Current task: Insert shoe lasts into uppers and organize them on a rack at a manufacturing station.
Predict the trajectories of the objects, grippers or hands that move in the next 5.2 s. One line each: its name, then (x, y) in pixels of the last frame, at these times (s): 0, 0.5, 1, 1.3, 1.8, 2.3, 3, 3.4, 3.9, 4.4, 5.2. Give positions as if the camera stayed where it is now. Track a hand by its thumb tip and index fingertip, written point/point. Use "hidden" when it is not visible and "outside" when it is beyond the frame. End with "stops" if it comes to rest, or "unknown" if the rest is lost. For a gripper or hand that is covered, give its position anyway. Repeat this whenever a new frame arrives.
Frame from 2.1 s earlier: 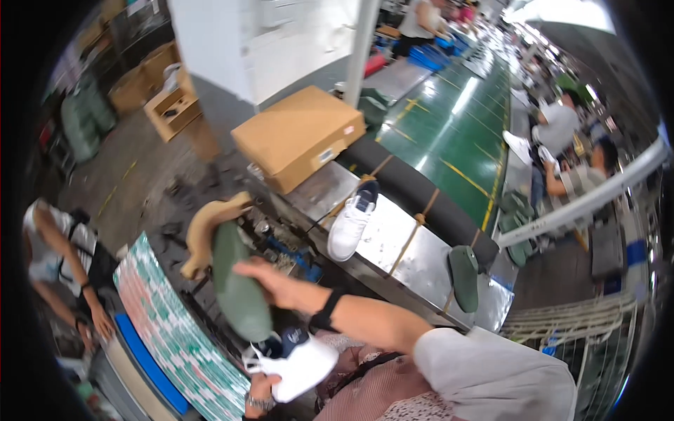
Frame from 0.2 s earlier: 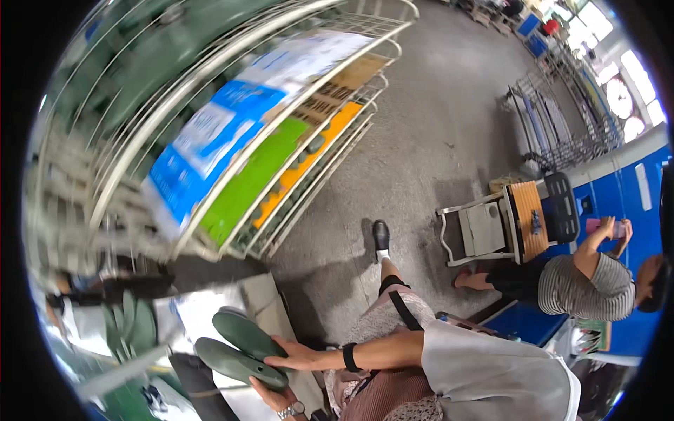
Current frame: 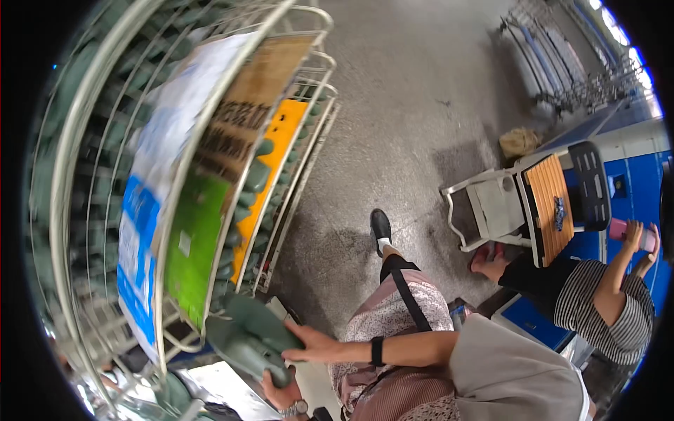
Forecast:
green shoe last: (247, 355) (329, 172) (313, 118) (301, 113) hidden hidden hidden hidden hidden hidden hidden
green shoe last: (259, 321) (357, 117) (313, 86) (307, 91) hidden hidden hidden hidden hidden hidden hidden
pair of white sneakers: hidden hidden hidden hidden hidden (592, 343) (592, 343) (592, 343) (592, 343) (592, 343) (512, 420)
dark metal cylindrical sleeve: hidden hidden hidden hidden hidden hidden outside outside outside outside (514, 416)
left hand: (264, 374)/(262, 360) (338, 172)/(326, 163) (330, 116)/(320, 111) (325, 139)/(315, 142) (312, 274)/(302, 278) (415, 383)/(416, 378) (451, 386)/(453, 378) (434, 406)/(436, 396) outside outside outside/(517, 418)
right hand: (284, 356)/(285, 326) (360, 148)/(375, 129) (330, 86)/(337, 89) (334, 97)/(322, 104) (321, 202)/(321, 204) (321, 309)/(317, 307) outside outside outside outside outside

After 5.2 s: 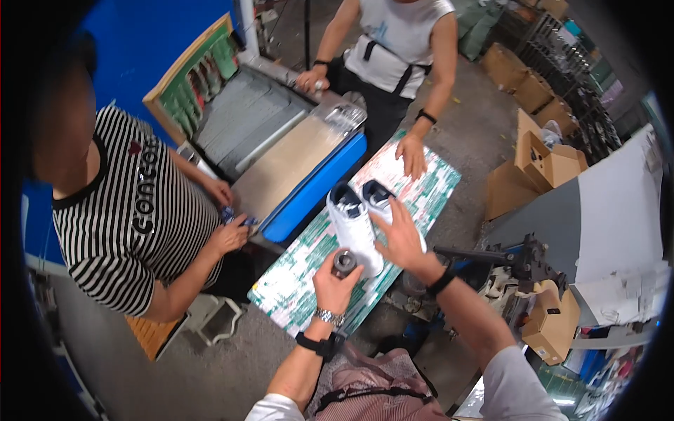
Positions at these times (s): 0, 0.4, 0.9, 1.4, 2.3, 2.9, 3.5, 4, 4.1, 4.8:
pair of white sneakers: (371, 223) (371, 226) (397, 269) (504, 389) outside stops
dark metal cylindrical sleeve: (344, 262) (329, 270) (338, 273) (345, 281) (447, 343) (428, 341) (384, 342) (449, 364) (454, 364) (469, 370)
brown cardboard shoe box: (551, 321) (551, 321) (551, 321) (551, 321) (551, 321) (551, 321) (551, 321) (550, 322) (545, 336) (500, 401)
left hand: (362, 270)/(348, 253) (349, 272)/(332, 250) (355, 274)/(340, 252) (364, 292)/(357, 276) (463, 353)/(459, 338) (439, 345)/(439, 326) (399, 356)/(401, 347) (460, 374)/(463, 366) (462, 375)/(468, 365) (473, 381)/(480, 374)
right hand: (379, 243)/(373, 212) (350, 229)/(363, 204) (401, 291)/(421, 277) (520, 403)/(530, 408) outside (448, 368)/(450, 351) (519, 355)/(507, 352) (544, 339)/(537, 338) (540, 361)/(533, 358) (526, 363)/(522, 360)

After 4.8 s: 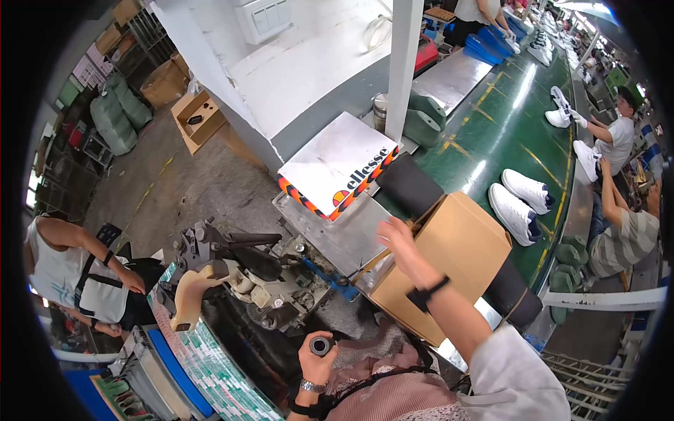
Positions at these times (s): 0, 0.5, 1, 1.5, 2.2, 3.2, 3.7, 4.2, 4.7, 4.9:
dark metal cylindrical sleeve: (320, 345) (324, 358) (325, 362) (347, 310) (321, 205) (311, 197) (304, 183) (308, 171) (317, 195) (321, 207)
white ellesse shoe box with hinged lid: (339, 163) (325, 129) (337, 150) (339, 152) (340, 166) (301, 153) (301, 158) (275, 150) (336, 165) (342, 166)
small clear plastic bag: hidden (309, 167) hidden hidden hidden (312, 175) (328, 166) (324, 167) hidden hidden
left hand: (335, 348)/(329, 337) (340, 356)/(331, 348) (340, 360)/(330, 353) (360, 309)/(352, 298) (321, 216)/(317, 201) (309, 203)/(308, 190) (313, 196)/(308, 189) (331, 176)/(316, 175) (321, 183)/(312, 181) (327, 183)/(318, 181)
right hand: (383, 226)/(387, 218) (335, 135)/(335, 133) (320, 182)/(327, 182) (315, 171)/(316, 171) (326, 188)/(320, 187) (317, 165)/(314, 166) (333, 144)/(327, 138) (327, 153)/(330, 157) (331, 183)/(334, 180) (326, 177)/(326, 173)

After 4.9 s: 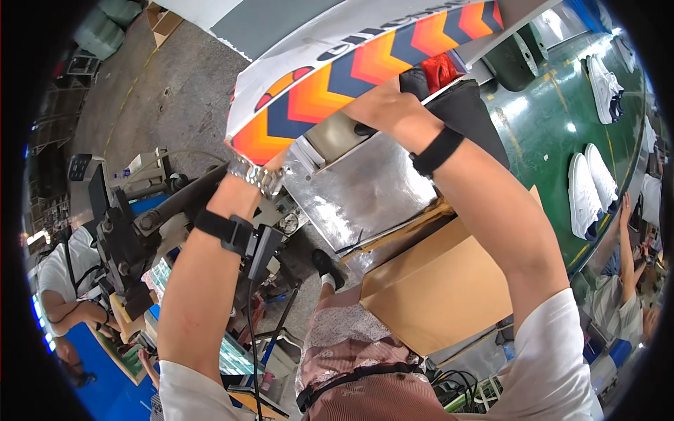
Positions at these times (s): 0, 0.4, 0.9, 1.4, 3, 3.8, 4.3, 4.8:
dark metal cylindrical sleeve: (296, 165) (308, 236) (283, 349) (265, 360) (272, 420) (224, 419) (198, 396) (210, 403)
white ellesse shoe box with hinged lid: (358, 68) (361, 69) (358, 51) (352, 31) (348, 62) stops
small metal pin: hidden hidden hidden hidden outside (186, 413) (175, 388) (210, 402)
green shoe last: (510, 62) (510, 62) (510, 62) (510, 62) (510, 62) (491, 61) (625, 207) (256, 419)
left hand: (321, 103)/(304, 95) (339, 235)/(329, 224) (308, 342)/(296, 339) (284, 354)/(267, 353) outside/(291, 411) (193, 416)/(211, 397) (176, 391)/(197, 383) (217, 407)/(211, 402)
right hand: (321, 88)/(325, 76) (313, 102)/(313, 82) (311, 97)/(314, 79) (326, 78)/(329, 62) outside (490, 55)/(495, 41) (619, 280)/(610, 199) outside

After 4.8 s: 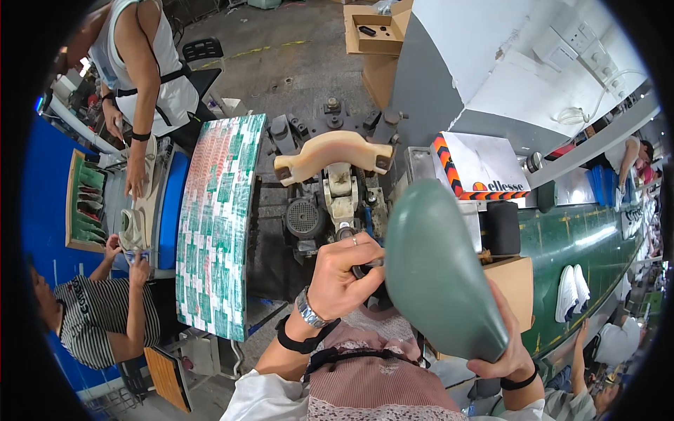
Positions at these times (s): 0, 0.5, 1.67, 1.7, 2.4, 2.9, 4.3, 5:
dark metal cylindrical sleeve: (360, 268) (366, 287) hidden hidden (366, 293) (363, 299) (356, 237) (346, 232)
small metal pin: (376, 261) (366, 279) (377, 283) (377, 283) (374, 273) (377, 279) (358, 235) (346, 225)
green shoe last: (442, 272) (434, 269) (460, 247) (459, 245) (455, 236) stops
left hand: (383, 267)/(389, 256) (382, 283)/(391, 274) (388, 288)/(398, 278) (390, 288)/(399, 278) (391, 294)/(387, 249) (402, 312)/(376, 279) (352, 245)/(348, 223) (350, 249)/(344, 228)
right hand: (477, 363)/(489, 278) (468, 362)/(475, 275) (465, 252)/(466, 249) (462, 247)/(465, 245) (377, 291)/(384, 274) (391, 306)/(398, 288) (352, 242)/(365, 229) (350, 248)/(358, 224)

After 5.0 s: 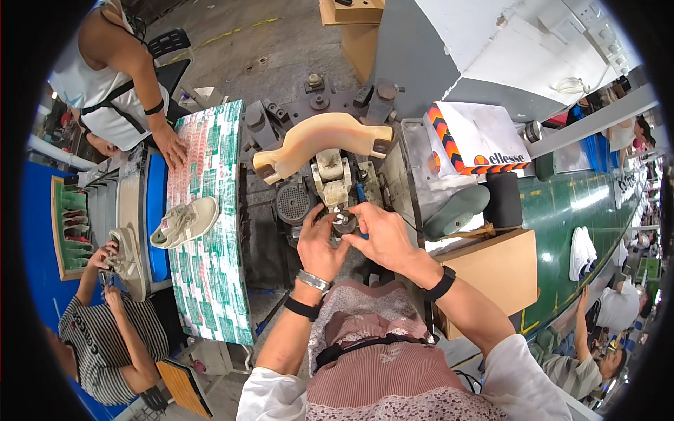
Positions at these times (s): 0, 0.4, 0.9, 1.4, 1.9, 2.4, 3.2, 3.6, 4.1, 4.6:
brown cardboard shoe box: (490, 277) (490, 277) (490, 277) (490, 277) (490, 277) (490, 277) (473, 282) (480, 284) (509, 187) (453, 145)
white ellesse shoe box with hinged lid: (476, 137) (476, 137) (476, 137) (491, 100) (478, 136) (478, 136) (478, 136) (478, 136) (478, 136) hidden
small metal pin: (343, 218) (345, 232) (348, 225) (348, 225) (348, 225) hidden hidden hidden hidden hidden
green shoe last: (457, 210) (457, 210) (457, 210) (457, 210) (461, 210) (486, 218) (529, 165) (531, 167) hidden hidden
left hand: (350, 239)/(341, 217) (345, 237)/(333, 224) (332, 256)/(320, 250) (409, 268)/(404, 253) (434, 241)/(432, 212) (466, 240)/(459, 235) (439, 294)/(427, 258) (445, 296)/(430, 299) (469, 208)/(451, 177) (325, 273)/(312, 262)
right hand: (350, 240)/(356, 213) (339, 239)/(347, 215) (464, 198)/(464, 193) (504, 113)/(501, 110) (511, 178)/(505, 173) (514, 277)/(534, 266) (528, 159)/(526, 157) (533, 277)/(529, 259) (568, 195)/(572, 182) (504, 141)/(508, 126)

